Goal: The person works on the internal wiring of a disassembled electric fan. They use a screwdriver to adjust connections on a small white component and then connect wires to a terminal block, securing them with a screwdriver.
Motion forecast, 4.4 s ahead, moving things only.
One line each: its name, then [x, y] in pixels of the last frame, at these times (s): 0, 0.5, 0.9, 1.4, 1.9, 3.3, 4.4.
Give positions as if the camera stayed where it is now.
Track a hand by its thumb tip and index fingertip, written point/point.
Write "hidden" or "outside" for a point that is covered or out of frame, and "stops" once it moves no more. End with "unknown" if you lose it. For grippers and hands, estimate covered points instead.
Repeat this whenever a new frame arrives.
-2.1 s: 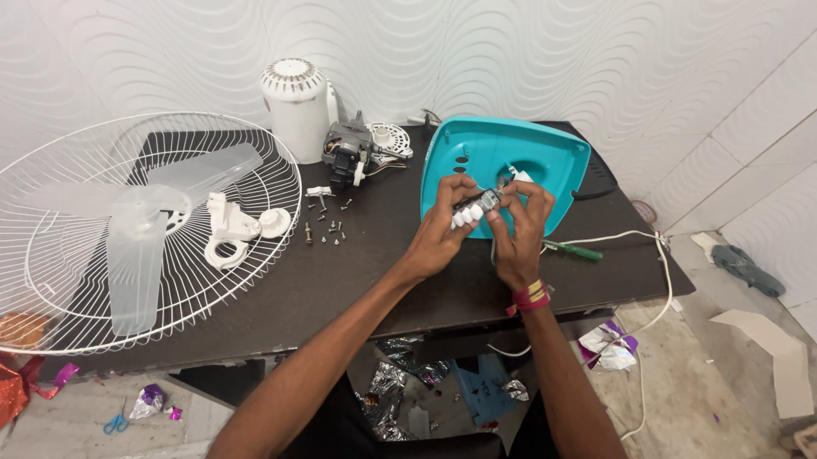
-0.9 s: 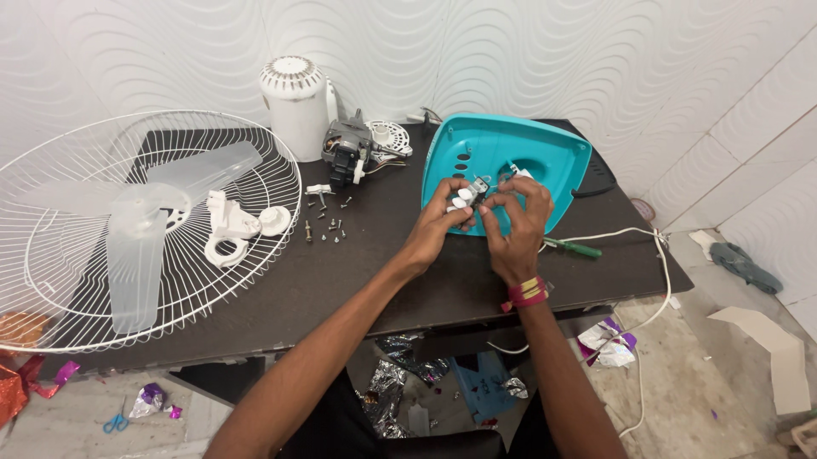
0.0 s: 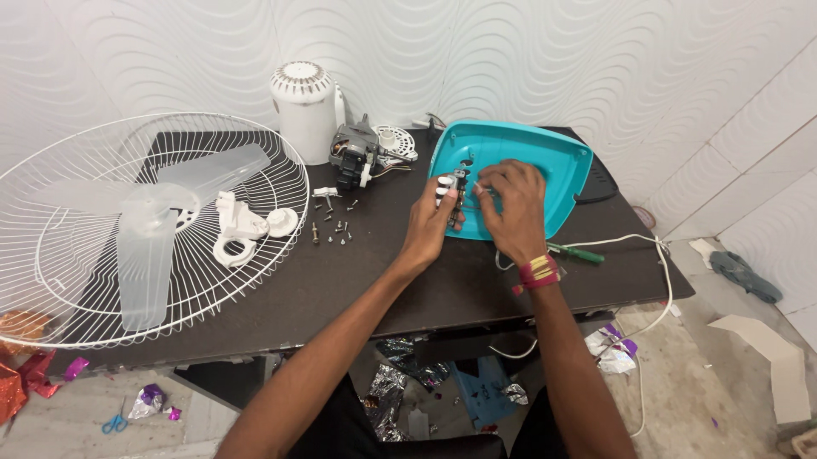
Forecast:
left hand: [454, 190]/[458, 182] [450, 196]/[450, 173] [455, 200]/[453, 178] [455, 198]/[456, 181] [454, 200]/[460, 184] [463, 209]/[461, 178] [470, 211]/[462, 181]
right hand: [478, 188]/[479, 182] [487, 200]/[489, 193] [480, 206]/[479, 199] [480, 208]/[478, 203] [481, 209]/[479, 205] [477, 215]/[479, 207] [476, 216]/[476, 207]

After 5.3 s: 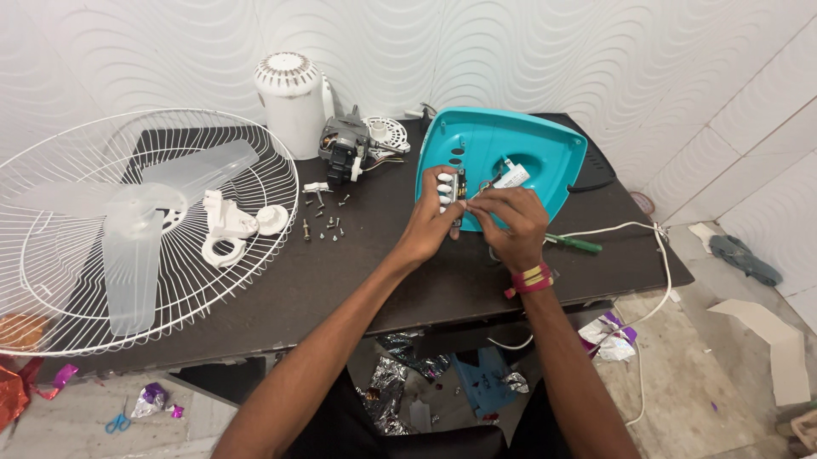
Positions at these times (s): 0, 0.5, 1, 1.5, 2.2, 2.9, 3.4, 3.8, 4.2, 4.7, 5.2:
left hand: [465, 200]/[454, 171] [470, 201]/[460, 171] [466, 198]/[450, 167] [463, 198]/[448, 168] [463, 200]/[448, 170] [471, 202]/[456, 167] [471, 196]/[456, 164] [464, 191]/[451, 162] [460, 187]/[450, 162] [442, 173]/[437, 153] [443, 174]/[438, 154]
right hand: [470, 206]/[473, 201] [476, 202]/[478, 200] [474, 204]/[481, 196] [471, 203]/[475, 196] [470, 202]/[471, 199] [480, 194]/[481, 195] [483, 193]/[482, 196] [485, 200]/[481, 184] [473, 200]/[482, 192] [494, 206]/[492, 197] [478, 201]/[494, 193]

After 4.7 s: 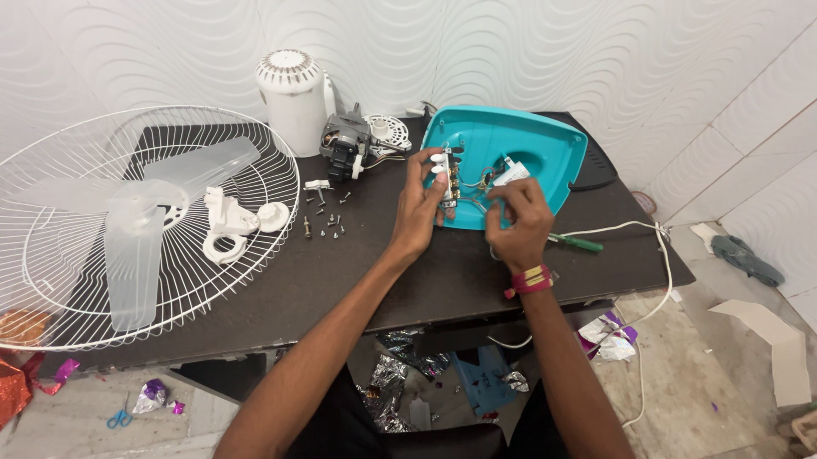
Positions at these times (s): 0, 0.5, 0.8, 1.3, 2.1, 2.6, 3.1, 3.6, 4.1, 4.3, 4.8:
right hand: [495, 203]/[492, 194] [479, 198]/[495, 190] [480, 197]/[490, 190] [496, 182]/[494, 179] [495, 188]/[494, 184] [484, 194]/[486, 189] [482, 197]/[487, 190] [495, 194]/[495, 195] [491, 203]/[505, 181] [492, 201]/[506, 188] [490, 196]/[492, 193]

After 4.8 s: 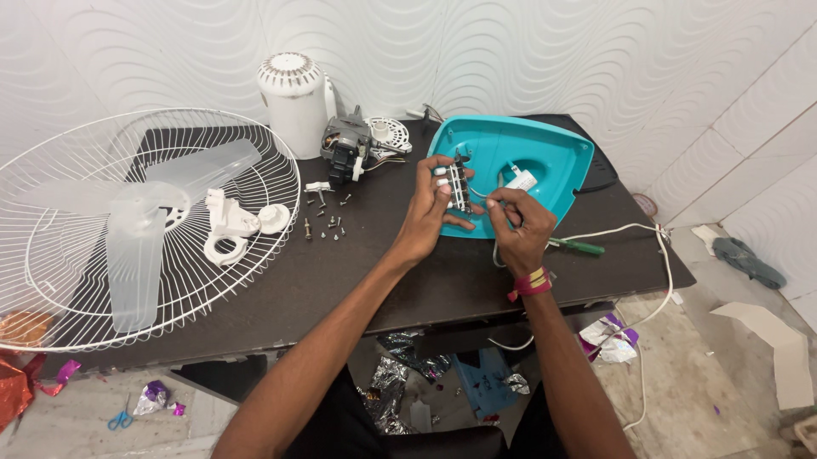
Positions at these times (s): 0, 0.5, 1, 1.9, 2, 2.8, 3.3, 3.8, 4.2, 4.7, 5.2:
left hand: [447, 181]/[450, 160] [448, 180]/[450, 161] [463, 199]/[447, 159] [466, 201]/[447, 160] [466, 201]/[447, 160] [461, 196]/[448, 160] [463, 198]/[450, 163] stops
right hand: [491, 199]/[493, 196] [489, 203]/[491, 186] [487, 198]/[490, 193] [488, 198]/[489, 193] [487, 199]/[489, 194] [482, 205]/[483, 197] stops

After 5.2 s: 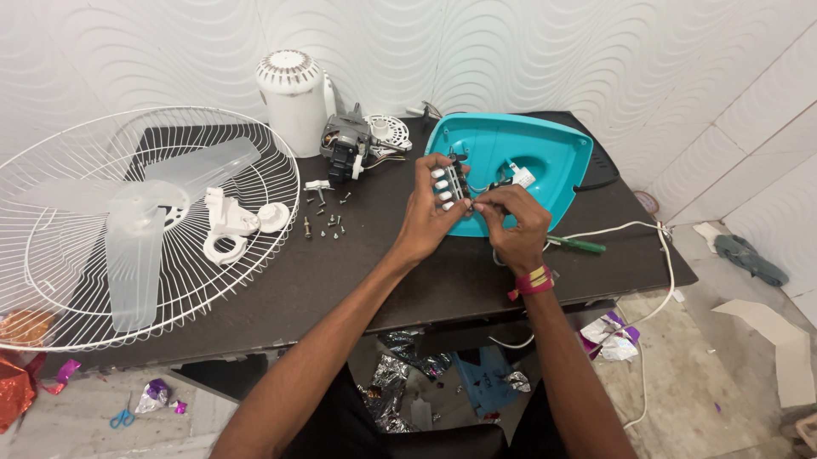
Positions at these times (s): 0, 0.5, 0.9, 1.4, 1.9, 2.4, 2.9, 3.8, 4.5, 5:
left hand: [466, 200]/[448, 162] [470, 201]/[450, 163] [467, 199]/[450, 164] [466, 198]/[447, 163] [472, 199]/[450, 164] [467, 199]/[448, 162] [473, 203]/[453, 166] [468, 202]/[450, 164] [468, 202]/[456, 168] [466, 199]/[463, 169]

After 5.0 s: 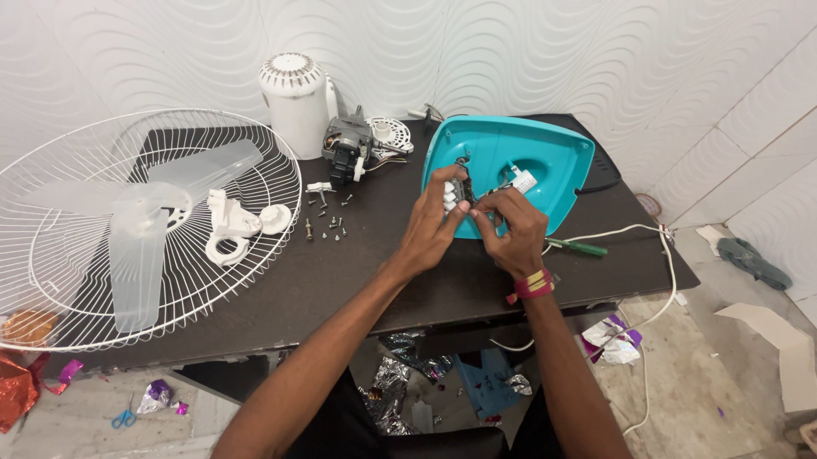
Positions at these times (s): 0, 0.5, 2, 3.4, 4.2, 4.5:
push-button switch block: [456, 193] [464, 190] [459, 195] [454, 209] [449, 206] [447, 206]
left hand: [465, 202]/[462, 173] [475, 203]/[473, 166] [462, 194]/[467, 170] [470, 208]/[474, 201] [474, 200]/[473, 190] [471, 203]/[469, 197]
right hand: [474, 210]/[480, 208] [478, 205]/[484, 203] [480, 200]/[485, 197] [498, 198]/[495, 200] [480, 202]/[498, 196] [477, 201]/[494, 193]

